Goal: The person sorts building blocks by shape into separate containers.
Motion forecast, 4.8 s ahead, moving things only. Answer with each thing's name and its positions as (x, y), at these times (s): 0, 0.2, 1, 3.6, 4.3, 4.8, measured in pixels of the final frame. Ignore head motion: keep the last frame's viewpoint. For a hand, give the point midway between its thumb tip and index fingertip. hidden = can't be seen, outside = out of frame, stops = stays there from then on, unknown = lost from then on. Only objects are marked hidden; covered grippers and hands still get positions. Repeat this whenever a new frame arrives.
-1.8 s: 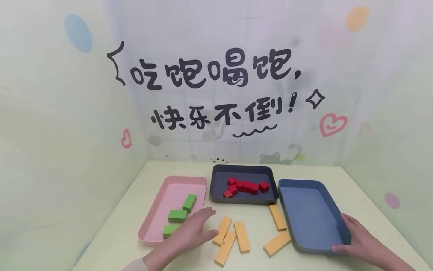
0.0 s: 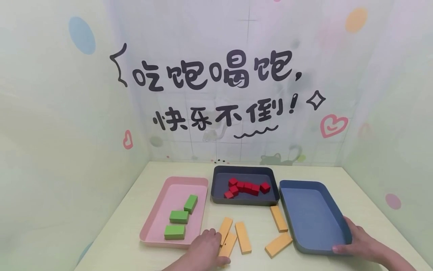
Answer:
yellow rectangular block with a dark dot: (228, 246) (227, 247) (230, 245) (236, 231) (272, 201) (294, 202)
left hand: (218, 252) (217, 253) (216, 255) (223, 235) (257, 205) (279, 205)
right hand: (332, 230) (332, 229) (333, 229) (338, 213) stops

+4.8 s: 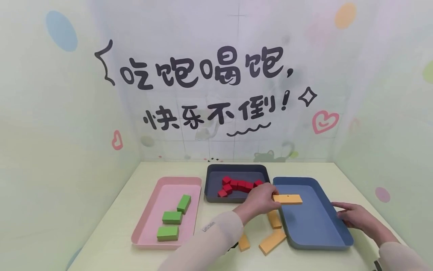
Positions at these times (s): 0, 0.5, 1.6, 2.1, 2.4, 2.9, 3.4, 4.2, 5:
yellow rectangular block with a dark dot: (288, 199) (311, 224) (310, 237) stops
yellow rectangular block: (219, 227) (219, 227) (219, 227) (219, 227) (219, 227) (219, 228) (219, 227) (219, 227) (221, 217)
left hand: (272, 202) (296, 223) (283, 225) (231, 220) (218, 224) (213, 235) (209, 240) (206, 236) (209, 220)

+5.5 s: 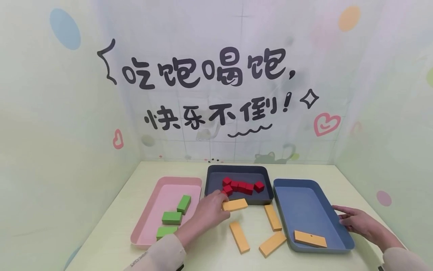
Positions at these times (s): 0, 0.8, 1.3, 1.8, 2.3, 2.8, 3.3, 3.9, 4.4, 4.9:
yellow rectangular block: (235, 205) (272, 201) (293, 206) (307, 220) (309, 231) stops
left hand: (222, 208) (257, 202) (279, 206) (294, 217) (296, 226) (289, 220) (265, 215) (239, 217) (229, 223) (229, 227)

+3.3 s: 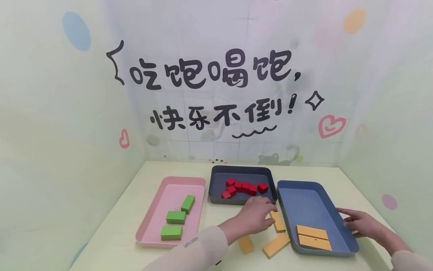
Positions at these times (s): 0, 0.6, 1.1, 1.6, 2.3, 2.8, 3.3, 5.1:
yellow rectangular block: (246, 243) (246, 243) (246, 243) (243, 238) (242, 238) (240, 236) (242, 232) (290, 203)
left hand: (269, 216) (243, 217) (233, 223) (232, 227) (229, 234) (223, 233) (223, 231) (274, 205)

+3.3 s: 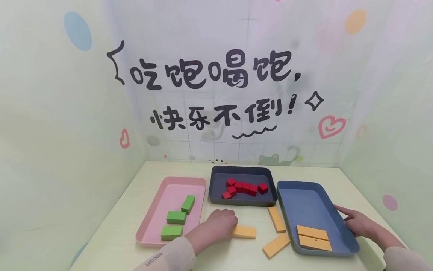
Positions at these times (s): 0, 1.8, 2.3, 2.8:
yellow rectangular block: (243, 232) (290, 203) (307, 212) (311, 221)
left hand: (224, 231) (274, 205) (291, 210) (296, 218)

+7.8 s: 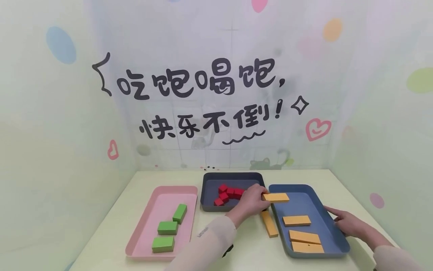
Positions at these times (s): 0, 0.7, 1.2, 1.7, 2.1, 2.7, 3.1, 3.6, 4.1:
yellow rectangular block: (275, 197) (289, 201) (292, 209) (290, 206) stops
yellow rectangular block: (269, 224) (269, 224) (269, 224) (269, 224) (269, 224) (269, 224) (268, 224) (265, 229) (262, 229)
left hand: (262, 199) (277, 200) (281, 207) (274, 199) (263, 199) (260, 217) (259, 221) (254, 223) (248, 226)

